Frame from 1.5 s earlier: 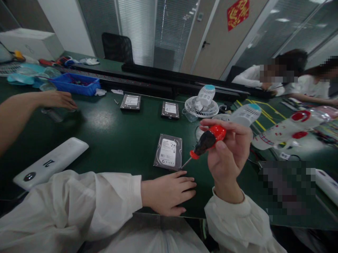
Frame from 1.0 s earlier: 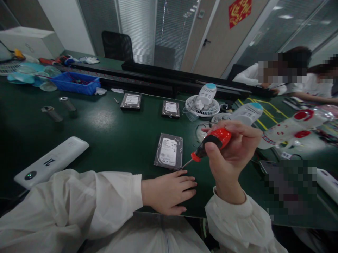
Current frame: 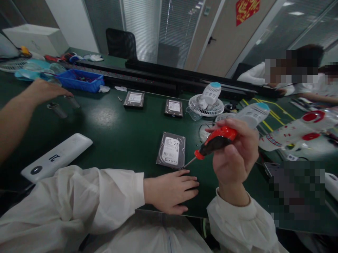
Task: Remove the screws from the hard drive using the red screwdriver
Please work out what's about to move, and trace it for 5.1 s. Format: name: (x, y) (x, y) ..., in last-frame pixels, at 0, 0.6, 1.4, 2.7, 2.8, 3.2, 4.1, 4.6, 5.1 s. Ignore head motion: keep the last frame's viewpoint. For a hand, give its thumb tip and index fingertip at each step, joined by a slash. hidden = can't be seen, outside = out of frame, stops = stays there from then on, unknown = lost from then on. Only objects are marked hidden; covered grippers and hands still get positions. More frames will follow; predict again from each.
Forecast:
red and black screwdriver: (211, 145) (213, 147) (213, 146) (213, 146) (214, 147) (215, 147) (213, 146) (217, 148) (218, 148)
right hand: (224, 146)/(230, 124) (215, 146)/(230, 127) (215, 145)/(227, 125) (219, 143)/(231, 121) (211, 145)/(231, 126) (216, 150)/(228, 128) (227, 148)/(225, 124) (217, 147)/(230, 130) (216, 144)/(238, 132)

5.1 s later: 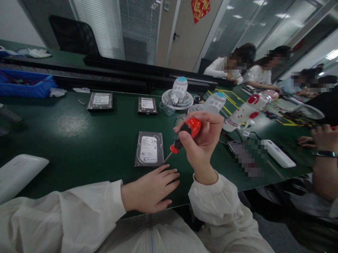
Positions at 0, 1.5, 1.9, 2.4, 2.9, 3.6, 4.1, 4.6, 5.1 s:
right hand: (180, 135)/(195, 121) (179, 135)/(183, 115) (180, 135)/(185, 115) (177, 138)/(187, 117) (178, 139)/(184, 116) (188, 135)/(187, 109) (186, 136)/(184, 110) (176, 137)/(185, 109) (182, 136)/(189, 117)

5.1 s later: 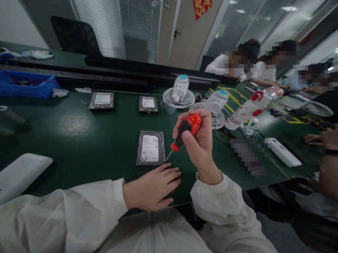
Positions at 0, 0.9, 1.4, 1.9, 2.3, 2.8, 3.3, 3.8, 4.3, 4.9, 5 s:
right hand: (183, 134)/(190, 115) (174, 134)/(187, 121) (178, 132)/(184, 119) (183, 133)/(186, 119) (180, 135)/(188, 123) (180, 135)/(185, 124) (180, 136)/(187, 125) (180, 136)/(189, 123) (180, 135)/(189, 122) (186, 131)/(186, 116) (189, 129)/(181, 113)

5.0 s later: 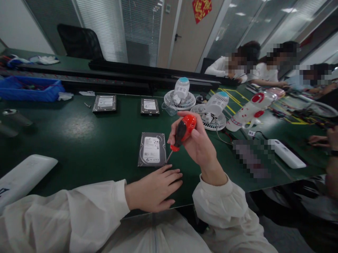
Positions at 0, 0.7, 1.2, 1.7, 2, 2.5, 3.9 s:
red and black screwdriver: (181, 135) (180, 136) (181, 136) (182, 136) (180, 134) (184, 137) (202, 132)
right hand: (189, 130)/(182, 116) (185, 133)/(183, 120) (191, 129)/(179, 117) (180, 132)/(185, 119) (189, 128)/(180, 112) (184, 129)/(182, 114) (204, 130)/(220, 119)

